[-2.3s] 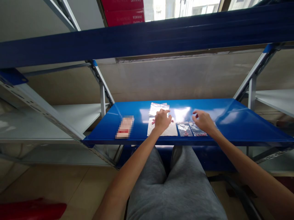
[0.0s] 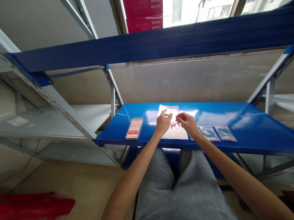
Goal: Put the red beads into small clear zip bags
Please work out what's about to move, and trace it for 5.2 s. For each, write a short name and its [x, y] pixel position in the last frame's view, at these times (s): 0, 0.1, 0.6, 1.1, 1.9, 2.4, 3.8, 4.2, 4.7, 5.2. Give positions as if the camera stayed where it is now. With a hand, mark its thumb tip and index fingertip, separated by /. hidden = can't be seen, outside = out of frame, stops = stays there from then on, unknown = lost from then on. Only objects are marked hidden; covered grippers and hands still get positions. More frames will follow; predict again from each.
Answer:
small clear zip bag: [173, 117] [173, 127] [171, 138] [170, 136] [165, 137] [166, 139] [159, 140] [159, 141] [159, 141] [162, 140]
left hand: [171, 114]/[168, 110] [170, 118]/[168, 113] [174, 138]/[172, 129] [176, 139]/[171, 129] [172, 138]/[166, 128] [175, 140]/[170, 129] [171, 132]/[164, 126] [171, 132]/[165, 126] [171, 132]/[165, 126] [175, 136]/[171, 128]
right hand: [176, 117]/[177, 118] [174, 124]/[175, 123] [176, 135]/[177, 137] [172, 135]/[174, 139] [184, 124]/[183, 124] [180, 125]/[180, 127] [181, 126]/[180, 127] [181, 125]/[180, 125] [181, 125]/[180, 125] [169, 130]/[171, 134]

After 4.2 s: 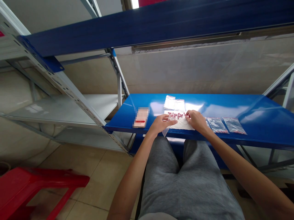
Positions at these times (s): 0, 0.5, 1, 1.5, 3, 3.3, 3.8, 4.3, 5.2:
left hand: [178, 121]/[172, 116] [178, 122]/[172, 116] [182, 126]/[178, 118] [180, 124]/[174, 116] [181, 124]/[176, 118] [179, 123]/[172, 116] [176, 121]/[166, 117] [176, 122]/[167, 117] [180, 127]/[173, 118]
right hand: [187, 116]/[186, 116] [187, 115]/[186, 116] [176, 120]/[177, 123] [188, 115]/[186, 115] [175, 118]/[176, 123] [181, 116]/[182, 120] [190, 114]/[189, 115] [191, 115]/[189, 113] [175, 121]/[174, 123]

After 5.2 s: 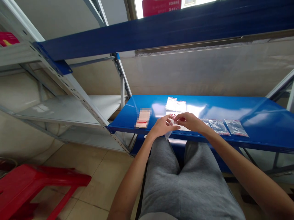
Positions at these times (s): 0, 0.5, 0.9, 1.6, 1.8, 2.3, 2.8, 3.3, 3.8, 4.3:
right hand: [177, 122]/[176, 124] [190, 116]/[189, 117] [189, 118]/[189, 117] [184, 116]/[185, 117] [176, 119]/[178, 121] [174, 122]/[177, 124] [184, 115]/[183, 116] [190, 115]/[189, 115] [179, 118]/[179, 120] [179, 127]/[181, 133]

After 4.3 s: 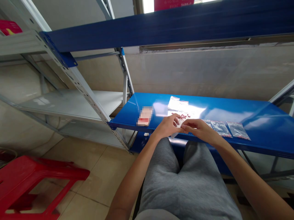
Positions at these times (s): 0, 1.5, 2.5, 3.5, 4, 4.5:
small clear zip bag: [176, 131] [191, 130] [192, 132] [192, 125] [233, 132] [259, 128]
left hand: [187, 132]/[183, 119] [187, 123]/[185, 125] [189, 125]/[189, 127] [189, 123]/[188, 120] [223, 134]/[225, 126] [252, 129]/[250, 120]
right hand: [183, 126]/[183, 132] [192, 123]/[192, 123] [191, 124]/[192, 130] [192, 127]/[191, 122] [233, 136]/[232, 132] [263, 133]/[259, 131]

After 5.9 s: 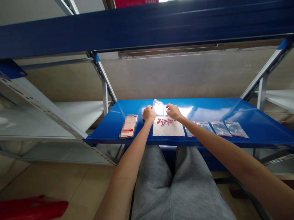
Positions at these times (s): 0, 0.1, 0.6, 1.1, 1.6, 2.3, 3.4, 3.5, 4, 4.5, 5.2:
small clear zip bag: [160, 109] [160, 110] [166, 123] [170, 133] [169, 131] [165, 130] stops
left hand: [153, 109]/[153, 109] [153, 108]/[153, 108] [164, 123]/[164, 120] [173, 136]/[169, 125] [172, 132]/[168, 123] [173, 131]/[167, 121] [171, 135]/[167, 123] stops
right hand: [168, 110]/[165, 109] [168, 109]/[166, 108] [169, 117]/[171, 114] [169, 132]/[172, 134] [170, 130]/[169, 135] [169, 127]/[169, 131] [176, 119]/[176, 120] [173, 120]/[174, 121] [175, 119]/[174, 120] [173, 120]/[174, 122] [176, 119]/[174, 119]

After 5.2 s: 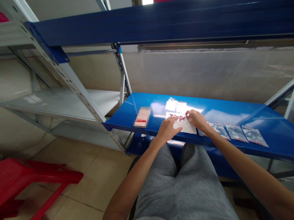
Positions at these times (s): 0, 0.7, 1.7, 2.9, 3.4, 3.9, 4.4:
left hand: [181, 128]/[179, 118] [180, 127]/[178, 119] [179, 126]/[177, 117] [176, 126]/[174, 117] [176, 126]/[174, 118] [178, 128]/[178, 119] [184, 130]/[182, 117]
right hand: [188, 116]/[186, 116] [182, 119]/[181, 120] [180, 118]/[178, 120] [184, 115]/[183, 117] [185, 119]/[184, 119] [180, 120]/[180, 122] [180, 126]/[182, 131]

